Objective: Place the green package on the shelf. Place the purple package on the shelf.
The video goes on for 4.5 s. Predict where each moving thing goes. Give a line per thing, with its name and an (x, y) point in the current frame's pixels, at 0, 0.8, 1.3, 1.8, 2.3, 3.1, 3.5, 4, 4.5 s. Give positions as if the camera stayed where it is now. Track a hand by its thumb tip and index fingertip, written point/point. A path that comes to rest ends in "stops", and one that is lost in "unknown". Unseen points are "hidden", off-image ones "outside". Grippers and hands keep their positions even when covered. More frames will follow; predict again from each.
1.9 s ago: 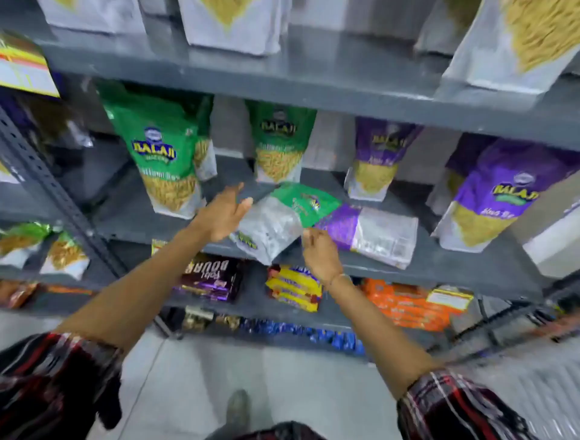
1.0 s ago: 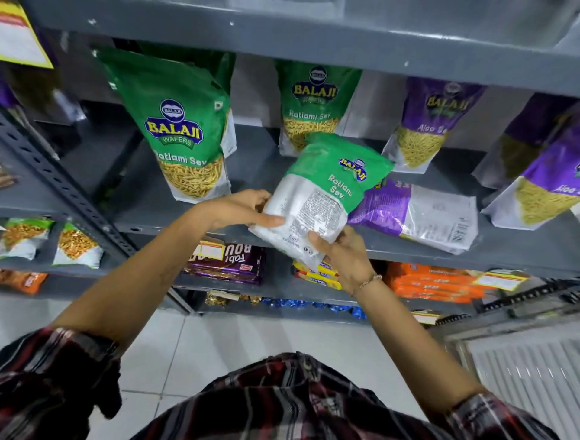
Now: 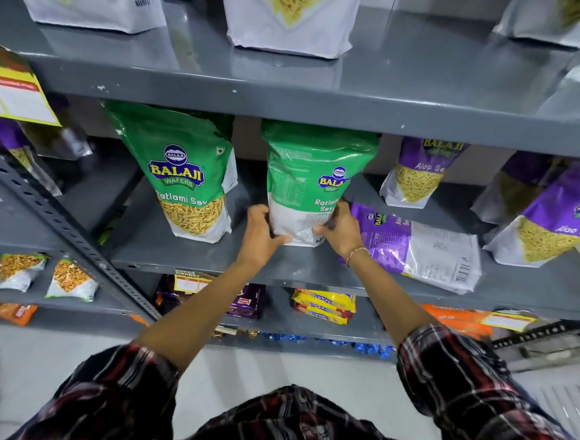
green Balaji Ratlami Sev package: (311, 181) (313, 188) (307, 190) (308, 191) (303, 190) stops
purple Balaji Aloo Sev package: (415, 249) (415, 249) (415, 249) (415, 249) (415, 249) (421, 226) (444, 195) (450, 197) (458, 203)
left hand: (289, 239)/(269, 217) (296, 247)/(284, 225) (273, 226)/(281, 211) (272, 216)/(274, 218) (327, 270)/(336, 275) (422, 260)/(410, 263) (419, 213)/(409, 212) (422, 224)/(421, 224) (448, 258)/(423, 239)
right hand: (316, 230)/(329, 210) (315, 246)/(303, 243) (321, 236)/(329, 209) (316, 234)/(332, 211) (389, 221)/(392, 207) (460, 259)/(456, 244) (451, 232)/(466, 216) (446, 248)/(455, 227) (440, 278)/(439, 259)

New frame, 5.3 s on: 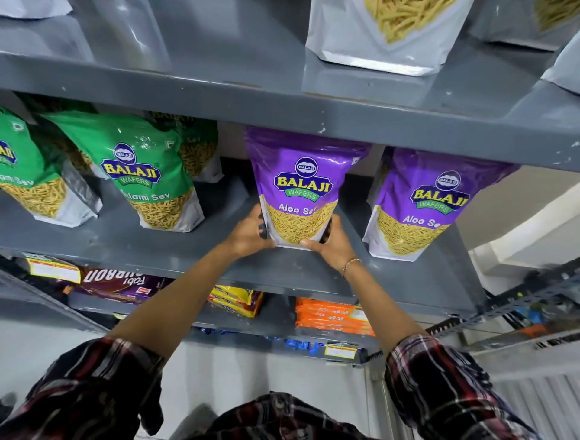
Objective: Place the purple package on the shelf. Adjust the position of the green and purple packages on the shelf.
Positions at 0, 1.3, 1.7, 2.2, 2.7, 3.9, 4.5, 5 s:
green Balaji Ratlami Sev package: (138, 171) (138, 171) (138, 171) (138, 171) (138, 171) (138, 171) (136, 185) (120, 207)
purple Balaji Aloo Sev package: (301, 186) (291, 225) stops
second purple Balaji Aloo Sev package: (430, 203) (430, 203) (422, 202) (428, 211) (448, 246) (275, 269) stops
left hand: (279, 244)/(274, 210) (278, 287)/(258, 260) (400, 262)/(371, 214) (398, 247)/(378, 226) (398, 279)/(383, 255) (144, 228)/(115, 195) (140, 233)/(135, 201) (129, 253)/(125, 221)
right hand: (299, 241)/(319, 217) (328, 284)/(344, 261) (420, 256)/(446, 238) (416, 260)/(435, 233) (426, 293)/(444, 265) (169, 226)/(204, 199) (160, 231)/(185, 212) (152, 255)/(178, 232)

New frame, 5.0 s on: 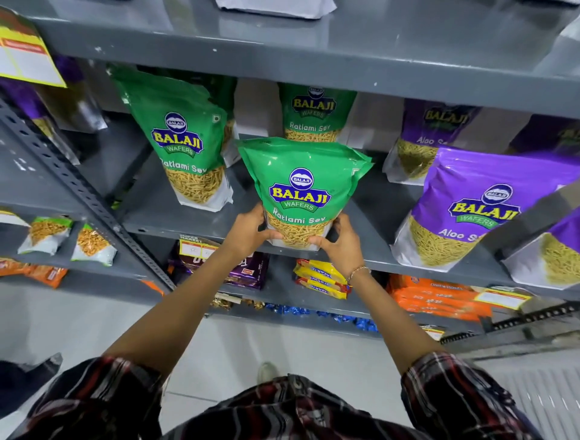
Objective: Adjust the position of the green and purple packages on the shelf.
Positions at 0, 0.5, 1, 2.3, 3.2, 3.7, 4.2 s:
second green Balaji Ratlami Sev package: (179, 141) (179, 141) (200, 143) (180, 161) (169, 167) stops
left hand: (281, 235)/(273, 205) (228, 222)/(222, 221) (187, 195)/(177, 171) (184, 230)/(171, 201) (291, 247)/(274, 211) (276, 244)/(262, 238) (436, 271)/(397, 215)
right hand: (308, 237)/(326, 216) (283, 249)/(283, 249) (201, 197)/(224, 177) (190, 126)/(196, 100) (281, 138)/(291, 130) (335, 145)/(343, 122) (508, 180)/(509, 155)

